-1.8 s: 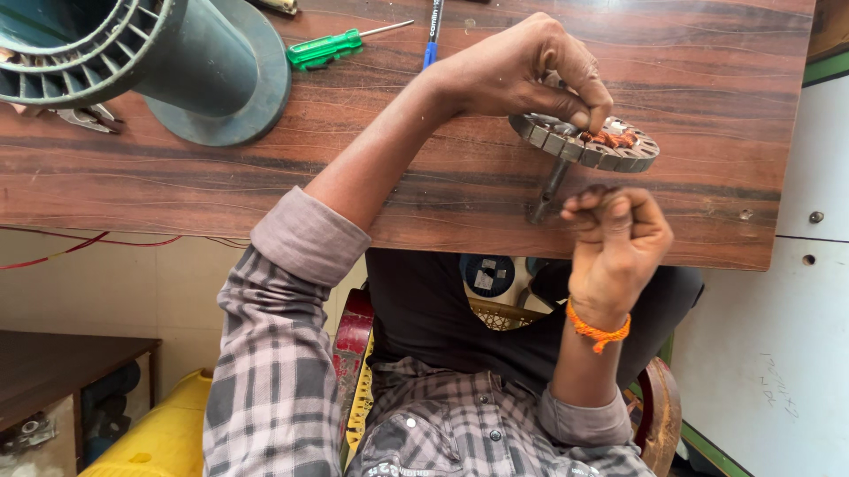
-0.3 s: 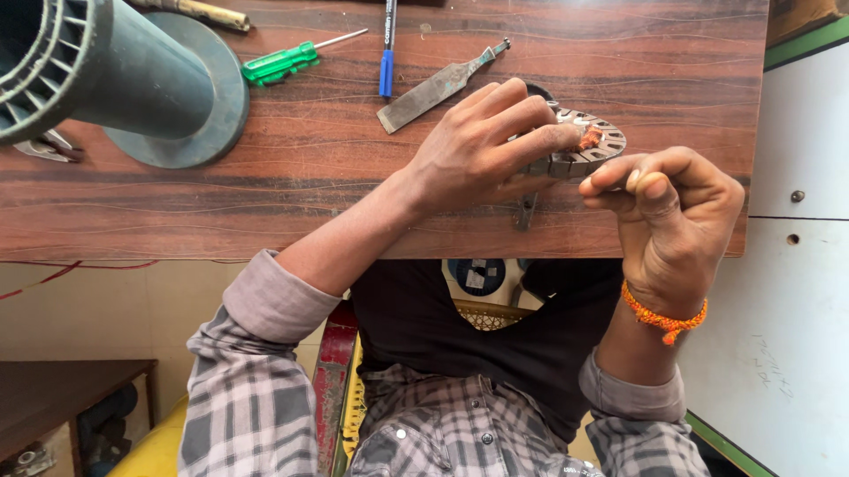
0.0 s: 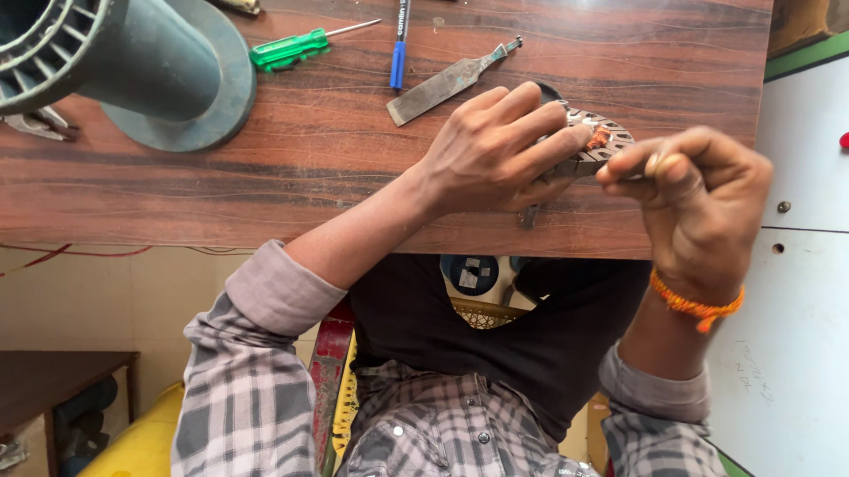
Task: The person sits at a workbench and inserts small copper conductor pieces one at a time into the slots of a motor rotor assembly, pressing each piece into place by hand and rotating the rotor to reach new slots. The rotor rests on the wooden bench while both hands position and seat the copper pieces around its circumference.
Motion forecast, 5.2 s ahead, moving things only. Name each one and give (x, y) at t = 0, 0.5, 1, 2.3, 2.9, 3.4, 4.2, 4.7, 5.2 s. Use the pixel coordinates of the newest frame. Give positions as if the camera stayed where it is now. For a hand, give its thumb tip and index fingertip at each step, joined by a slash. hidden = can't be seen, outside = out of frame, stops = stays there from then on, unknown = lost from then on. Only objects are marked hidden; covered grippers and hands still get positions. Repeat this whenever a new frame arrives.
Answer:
left hand: (572, 171)/(585, 127) (571, 179)/(583, 129) (588, 126)/(594, 118) (564, 135)/(583, 122) (577, 198)/(595, 133) (571, 191)/(581, 141) (566, 176)/(593, 133) (557, 179)/(589, 135) (569, 177)/(591, 138)
right hand: (679, 159)/(646, 172) (684, 60)/(658, 79) (698, 50)/(671, 80) (595, 208)/(577, 214) (664, 189)/(642, 191) (692, 208)/(666, 213) (724, 180)/(688, 188) (665, 220)/(642, 230) (699, 167)/(666, 182)

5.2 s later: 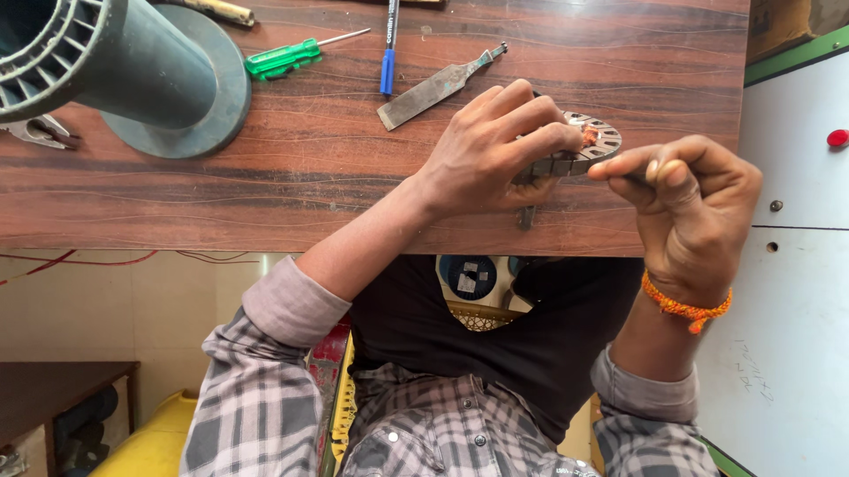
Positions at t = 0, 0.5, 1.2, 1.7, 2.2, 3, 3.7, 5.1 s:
slotted metal motor rotor with copper windings: (569, 144) (561, 143) (549, 142) (546, 142) (555, 139) (556, 144) (553, 151) (546, 143)
thin copper wire: hidden hidden (556, 165) (549, 161) hidden hidden (609, 115) hidden
left hand: (557, 177)/(576, 138) (562, 152)/(562, 89) (548, 144)/(564, 129) (545, 145)/(561, 129) (550, 184)/(570, 131) (535, 174)/(564, 124) (545, 175)/(568, 126) (542, 146)/(549, 138)
right hand: (678, 163)/(649, 179) (651, 64)/(623, 75) (611, 188)/(592, 202) (594, 199)/(576, 203) (616, 188)/(601, 192) (650, 170)/(621, 186) (664, 89)/(640, 118) (619, 188)/(601, 192)

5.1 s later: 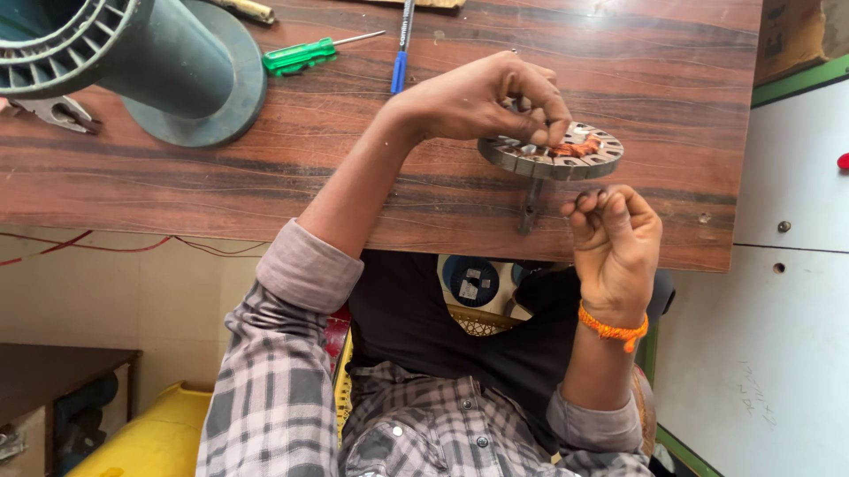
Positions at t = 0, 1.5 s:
left hand: (548, 152)/(555, 144) (553, 177)/(573, 136)
right hand: (623, 197)/(605, 201) (659, 167)/(633, 186)

